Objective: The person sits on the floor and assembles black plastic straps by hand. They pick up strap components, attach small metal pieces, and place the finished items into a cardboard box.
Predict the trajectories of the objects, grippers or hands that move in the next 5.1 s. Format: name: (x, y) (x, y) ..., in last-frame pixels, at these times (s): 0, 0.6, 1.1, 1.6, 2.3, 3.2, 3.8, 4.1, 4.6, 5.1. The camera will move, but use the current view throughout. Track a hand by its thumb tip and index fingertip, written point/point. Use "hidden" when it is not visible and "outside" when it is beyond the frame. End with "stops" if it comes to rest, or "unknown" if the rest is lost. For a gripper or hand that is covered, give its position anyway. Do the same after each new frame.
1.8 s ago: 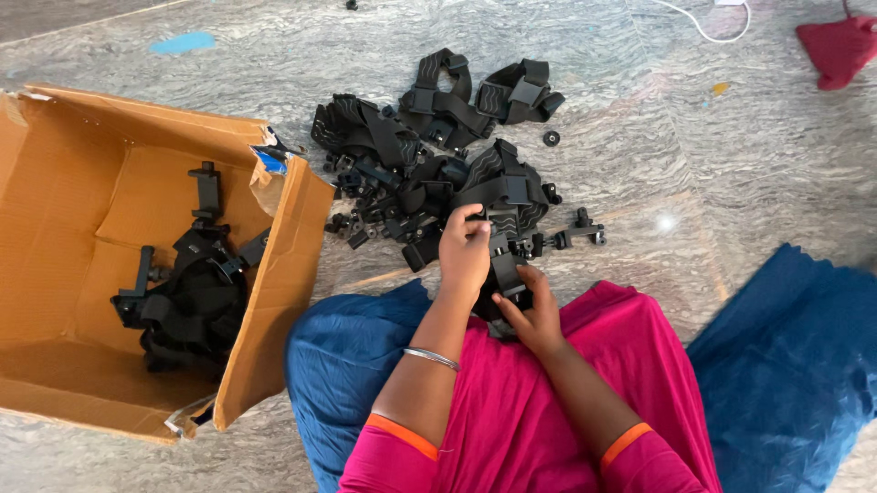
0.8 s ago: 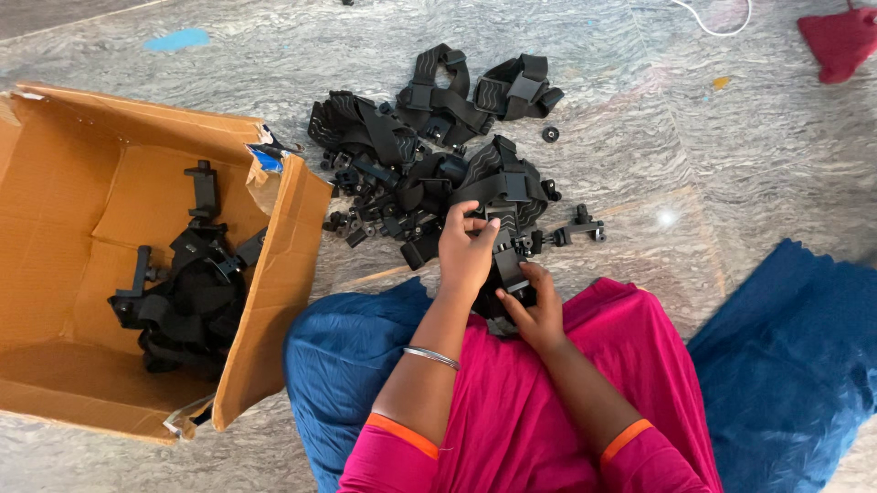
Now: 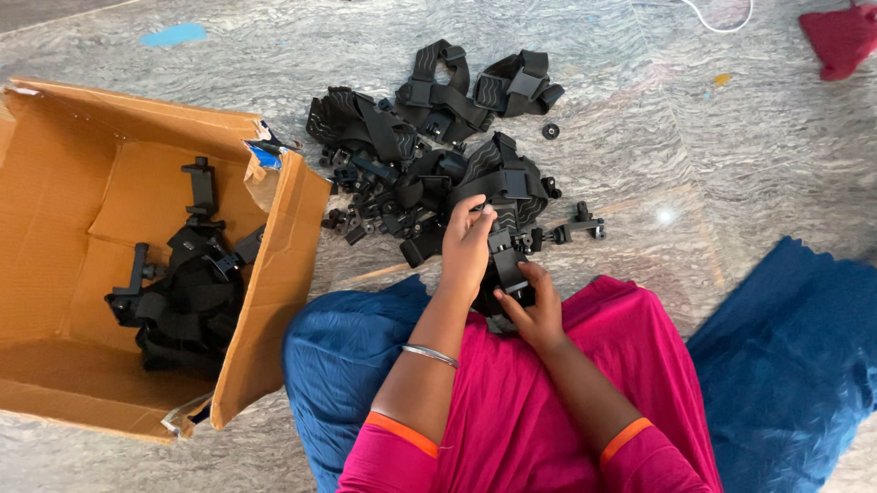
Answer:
left hand: (491, 212)/(485, 199) (491, 212)/(482, 198) (496, 220)/(484, 202) (498, 219)/(482, 204) (506, 231)/(475, 209) (498, 219)/(478, 206) (510, 225)/(482, 208) (495, 216)/(488, 202) (502, 218)/(480, 201) (500, 222)/(493, 199)

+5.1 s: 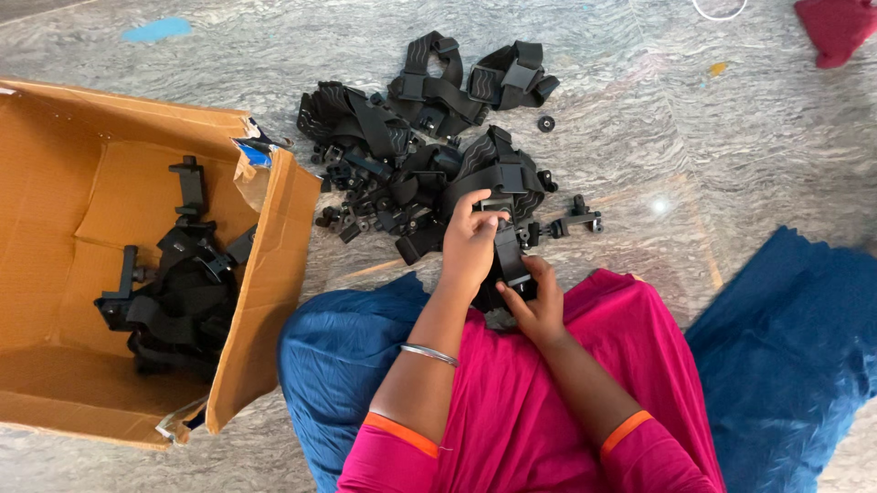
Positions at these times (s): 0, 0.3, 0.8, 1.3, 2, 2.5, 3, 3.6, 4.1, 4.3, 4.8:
black head strap with phone clamp: (507, 268) (506, 270) (505, 270) (510, 276) (509, 275) (512, 278) (553, 249) (518, 311) (504, 311) (523, 315) (525, 319)
left hand: (497, 218)/(490, 194) (512, 220)/(484, 198) (505, 216)/(486, 214) (504, 213)/(482, 235) (500, 224)/(488, 243) (508, 229)/(494, 245) (542, 243)/(544, 234) (482, 258)/(523, 270) (510, 282)/(501, 297) (519, 305)/(500, 304) (522, 315)/(501, 312)
right hand: (501, 286)/(527, 260) (500, 286)/(526, 259) (499, 287)/(525, 258) (489, 294)/(521, 258) (497, 291)/(516, 261) (509, 293)/(515, 267) (580, 259)/(562, 230) (506, 243)/(518, 240) (513, 237)/(526, 235) (580, 250)/(564, 251) (577, 255)/(596, 285)

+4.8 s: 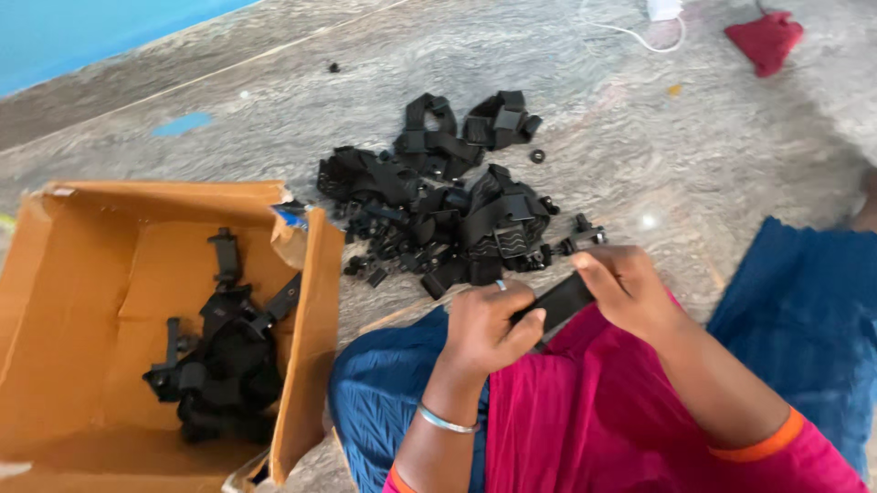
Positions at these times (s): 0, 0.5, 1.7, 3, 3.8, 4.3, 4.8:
black head strap with phone clamp: (555, 305) (549, 293) (193, 315) stops
left hand: (544, 315)/(523, 316) (548, 311)/(526, 304) (227, 440)/(188, 404) (602, 421)/(575, 412) (528, 251)/(509, 256) (367, 200)/(384, 221) (406, 197)/(413, 206)
right hand: (582, 258)/(603, 283) (587, 252)/(583, 275) (516, 317)/(518, 323) (518, 318)/(519, 321) (517, 320)/(522, 325) (532, 287)/(547, 263) (535, 272)/(551, 263)

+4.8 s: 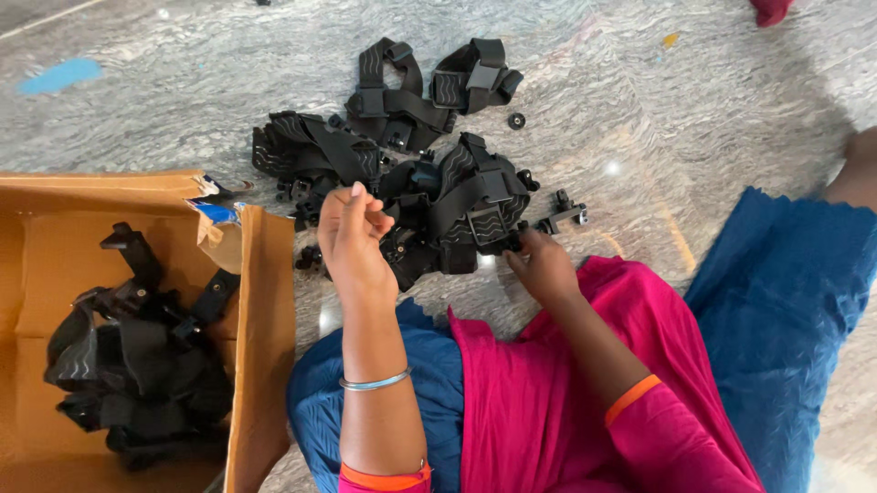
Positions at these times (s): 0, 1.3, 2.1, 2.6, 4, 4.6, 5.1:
black head strap with wavy grip lines: (478, 194) (586, 252) (486, 300) (505, 332) (526, 319) (525, 336) (527, 316)
small black mount adapter with screw: (514, 240) (698, 154) hidden hidden hidden hidden hidden
left hand: (355, 189)/(364, 199) (481, 288)/(512, 255) (452, 235)/(456, 194) (518, 279)/(504, 234) (530, 332)/(531, 293) (523, 375)/(527, 301) (551, 356)/(540, 294)
right hand: (507, 254)/(524, 244) (714, 172)/(702, 138) (554, 271)/(544, 254) (508, 356)/(501, 300) (546, 353)/(552, 288) (556, 372)/(542, 308) (536, 341)/(524, 283)

